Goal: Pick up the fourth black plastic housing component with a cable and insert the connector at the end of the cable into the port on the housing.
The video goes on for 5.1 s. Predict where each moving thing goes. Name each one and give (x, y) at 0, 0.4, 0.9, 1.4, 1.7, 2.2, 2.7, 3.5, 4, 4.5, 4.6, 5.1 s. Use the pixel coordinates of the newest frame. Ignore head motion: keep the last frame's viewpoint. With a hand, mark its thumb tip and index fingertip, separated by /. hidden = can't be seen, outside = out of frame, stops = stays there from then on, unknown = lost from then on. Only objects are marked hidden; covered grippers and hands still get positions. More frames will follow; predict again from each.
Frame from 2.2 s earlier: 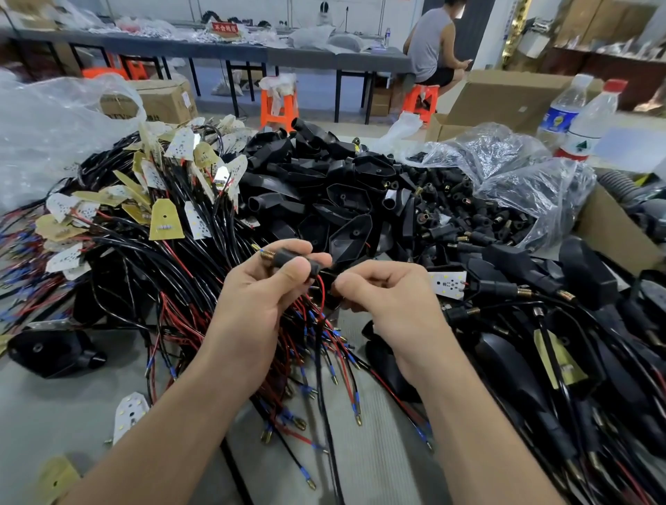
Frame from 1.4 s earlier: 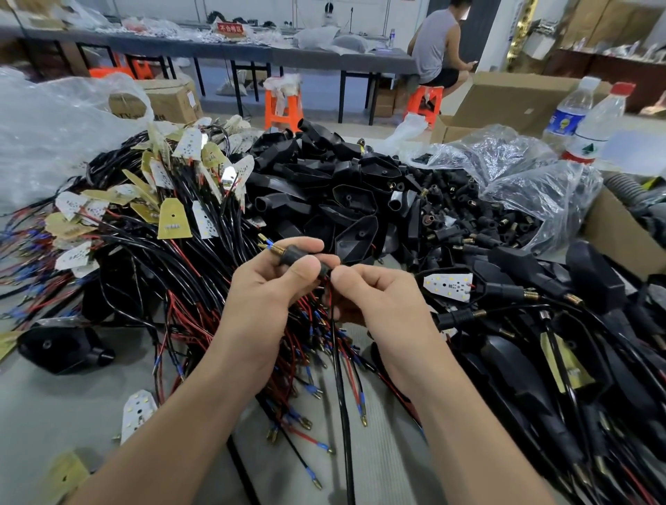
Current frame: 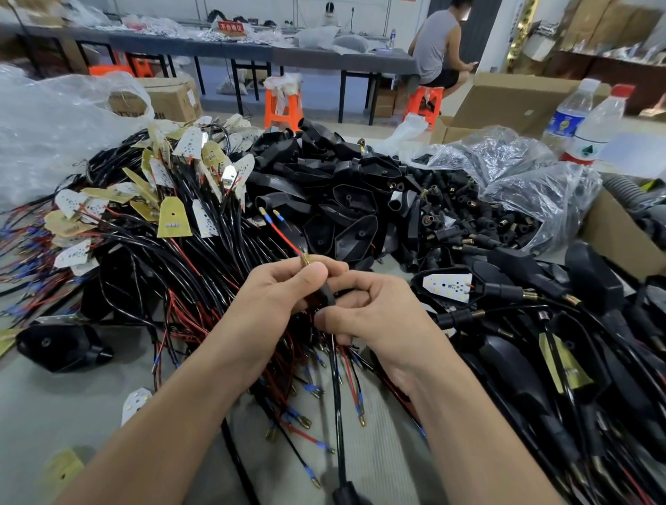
black housing with LED board and cable: (347, 496) (341, 485) (391, 484) (418, 483) (413, 484) outside (271, 389) (325, 291) (321, 287) (323, 302) (323, 300) (327, 277)
black connector stem with brass thread: (321, 286) (305, 265) (301, 271) (306, 270) (319, 276) (352, 315) (340, 308) (388, 265) (385, 267) (374, 287) (369, 286) (379, 262)
left hand: (319, 265)/(344, 269) (296, 240)/(322, 243) (313, 245)/(319, 248) (301, 244)/(320, 239) (320, 257)/(344, 252) (365, 306)/(377, 341) (345, 314)/(382, 320) (319, 268)/(349, 265) (310, 271)/(337, 263) (320, 286)/(344, 275) (322, 286)/(344, 270) (307, 271)/(327, 259)
right hand: (315, 327)/(317, 299) (310, 334)/(316, 342) (305, 319)/(333, 350) (310, 302)/(310, 338) (316, 294)/(320, 318) (363, 250)/(348, 259) (402, 235)/(393, 236) (406, 238)/(404, 249) (389, 273)/(403, 254) (382, 303)/(390, 278) (373, 302)/(377, 276) (378, 277)/(377, 244)

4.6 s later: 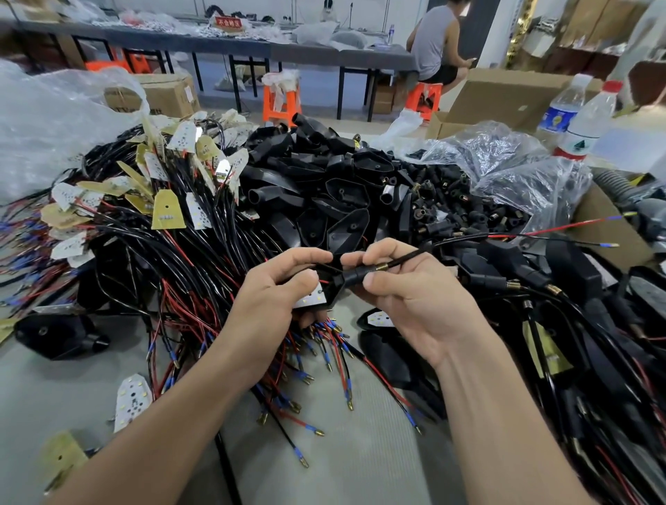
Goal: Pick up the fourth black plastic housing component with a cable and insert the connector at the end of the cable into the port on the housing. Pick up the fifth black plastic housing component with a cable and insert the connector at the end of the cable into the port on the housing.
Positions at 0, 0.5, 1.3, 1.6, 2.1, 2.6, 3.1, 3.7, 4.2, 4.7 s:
black housing with LED board and cable: (312, 289) (317, 267) (483, 225) (499, 252) (504, 245) stops
black connector stem with brass thread: (357, 275) (368, 253) (547, 242) (555, 274) stops
white and yellow LED board with cable: hidden hidden hidden hidden hidden (231, 163) (237, 152) (277, 128) (364, 74) (499, 145)
left hand: (313, 276)/(334, 261) (298, 261)/(317, 250) (457, 261)/(450, 211) (475, 290)/(469, 245) (323, 232)/(334, 227) (249, 243)/(232, 192) (256, 241)/(238, 190) (229, 236)/(225, 165) (271, 203)/(257, 160) (340, 250)/(360, 254)
right hand: (362, 291)/(365, 266) (367, 267)/(366, 235) (542, 238)/(535, 238) (546, 271)/(542, 262) (356, 268)/(331, 244) (255, 251)/(266, 245) (306, 225)/(307, 220) (328, 197)/(316, 198) (390, 189)/(390, 191) (400, 232)/(387, 232)

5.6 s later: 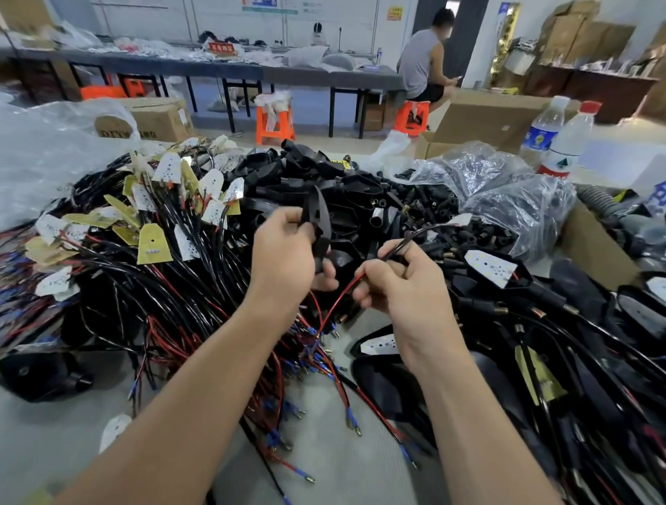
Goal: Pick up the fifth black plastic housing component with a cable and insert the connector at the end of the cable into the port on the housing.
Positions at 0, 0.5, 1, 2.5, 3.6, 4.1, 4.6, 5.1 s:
white and yellow LED board with cable: (459, 221) (440, 238) (537, 255) (550, 321) (557, 325) (551, 320) (540, 321) (587, 342)
black plastic housing shell: (317, 224) (306, 278) (320, 278) (292, 270) (315, 261) (306, 278) (319, 285) (330, 274)
left hand: (308, 226)/(319, 224) (290, 268)/(302, 287) (293, 279)/(314, 297) (313, 299)/(316, 262) (304, 262)/(296, 269) (279, 248)/(302, 259) (315, 285)/(330, 277) (304, 285)/(307, 266)
right hand: (370, 268)/(379, 257) (366, 266)/(380, 252) (373, 258)/(380, 250) (373, 268)/(378, 262) (347, 273)/(339, 268) (339, 273)/(338, 262) (335, 278)/(328, 271) (374, 259)/(368, 254)

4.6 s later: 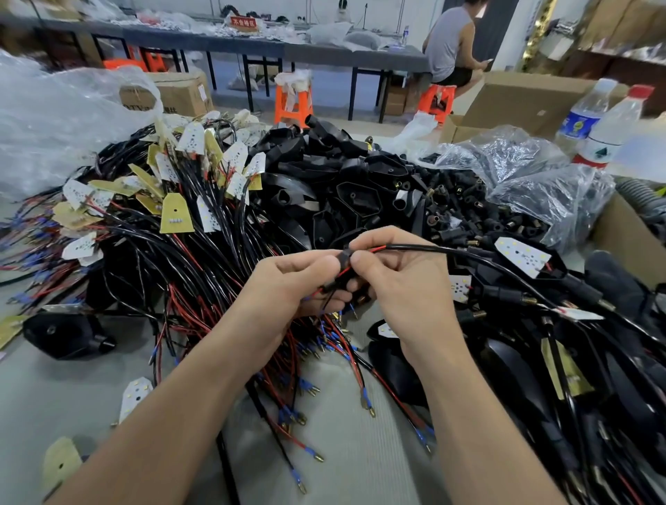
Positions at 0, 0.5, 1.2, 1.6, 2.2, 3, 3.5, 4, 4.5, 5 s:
white and yellow LED board with cable: (579, 313) (628, 338) (586, 334) (563, 352) (480, 245) (382, 226) (362, 223) (339, 230) (341, 246) (337, 247)
black plastic housing shell: (341, 264) (353, 254) (356, 252) (362, 242) (423, 225) (349, 272) (336, 262) (314, 245) (323, 250) (310, 247)
left hand: (337, 264)/(353, 257) (326, 263)/(328, 245) (339, 293)/(357, 254) (302, 279)/(324, 261) (218, 268)/(257, 244) (340, 302)/(354, 252) (353, 293)/(340, 244) (336, 275)/(327, 223) (335, 281)/(333, 227) (315, 264)/(318, 222)
right hand: (357, 259)/(352, 251) (398, 242)/(393, 236) (363, 253)/(358, 247) (356, 243)/(372, 221) (434, 228)/(431, 234) (359, 253)/(353, 248) (345, 253)/(349, 252) (343, 258)/(332, 275) (348, 266)/(333, 216) (346, 271)/(341, 209)

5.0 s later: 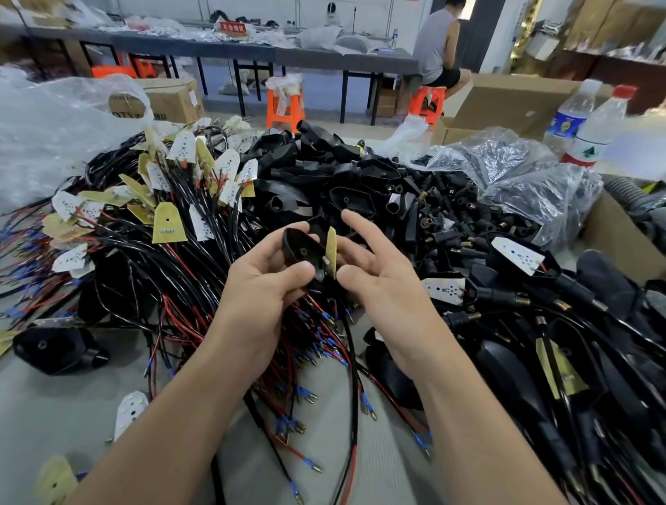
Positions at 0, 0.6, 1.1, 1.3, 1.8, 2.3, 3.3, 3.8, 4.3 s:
white and yellow LED board with cable: (331, 252) (325, 266) (260, 245) (267, 241) (340, 351) (388, 405) (389, 443) (408, 464) (404, 454)
black plastic housing shell: (304, 253) (325, 263) (254, 247) (264, 244) (344, 361) (382, 402) (384, 436) (399, 457) (401, 454)
left hand: (310, 270)/(311, 228) (325, 276)/(335, 239) (247, 242)/(247, 227) (254, 242)/(248, 226) (345, 374)/(345, 357) (322, 267)/(336, 290) (298, 254)/(300, 243) (321, 278)/(329, 272) (306, 282)/(331, 268)
right hand: (341, 276)/(334, 214) (320, 272)/(350, 257) (327, 308)/(328, 314) (364, 251)/(351, 252) (337, 237)/(320, 209) (337, 292)/(324, 286) (350, 284)/(333, 278) (379, 235)/(375, 245) (440, 236)/(436, 230)

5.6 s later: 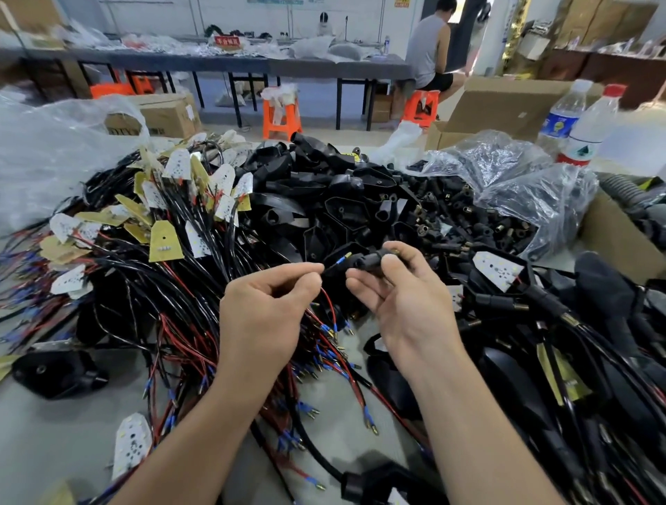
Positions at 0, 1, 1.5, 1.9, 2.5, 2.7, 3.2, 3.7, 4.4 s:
white and yellow LED board with cable: (398, 497) (393, 504) (388, 500) (382, 497) (335, 448) outside outside outside (353, 496)
black plastic housing shell: (393, 489) (391, 494) (389, 490) (387, 488) (374, 499) (379, 500) (379, 498) (378, 496) (364, 493)
black connector stem with brass thread: (370, 260) (348, 273) (343, 279) (339, 282) (321, 304) (311, 291) (303, 291) (298, 288) (283, 278)
left hand: (315, 275)/(319, 259) (326, 283)/(334, 281) (332, 303)/(335, 307) (329, 301)/(328, 281) (323, 286)/(339, 276) (296, 268)/(316, 264) (283, 261)/(305, 262) (274, 258)/(298, 266) (254, 258)/(276, 261)
right hand: (383, 257)/(380, 245) (354, 273)/(353, 255) (352, 283)/(347, 264) (356, 264)/(337, 271) (360, 255)/(349, 243) (341, 280)/(353, 252) (364, 255)/(344, 276) (356, 260)/(355, 286) (329, 293)/(338, 317)

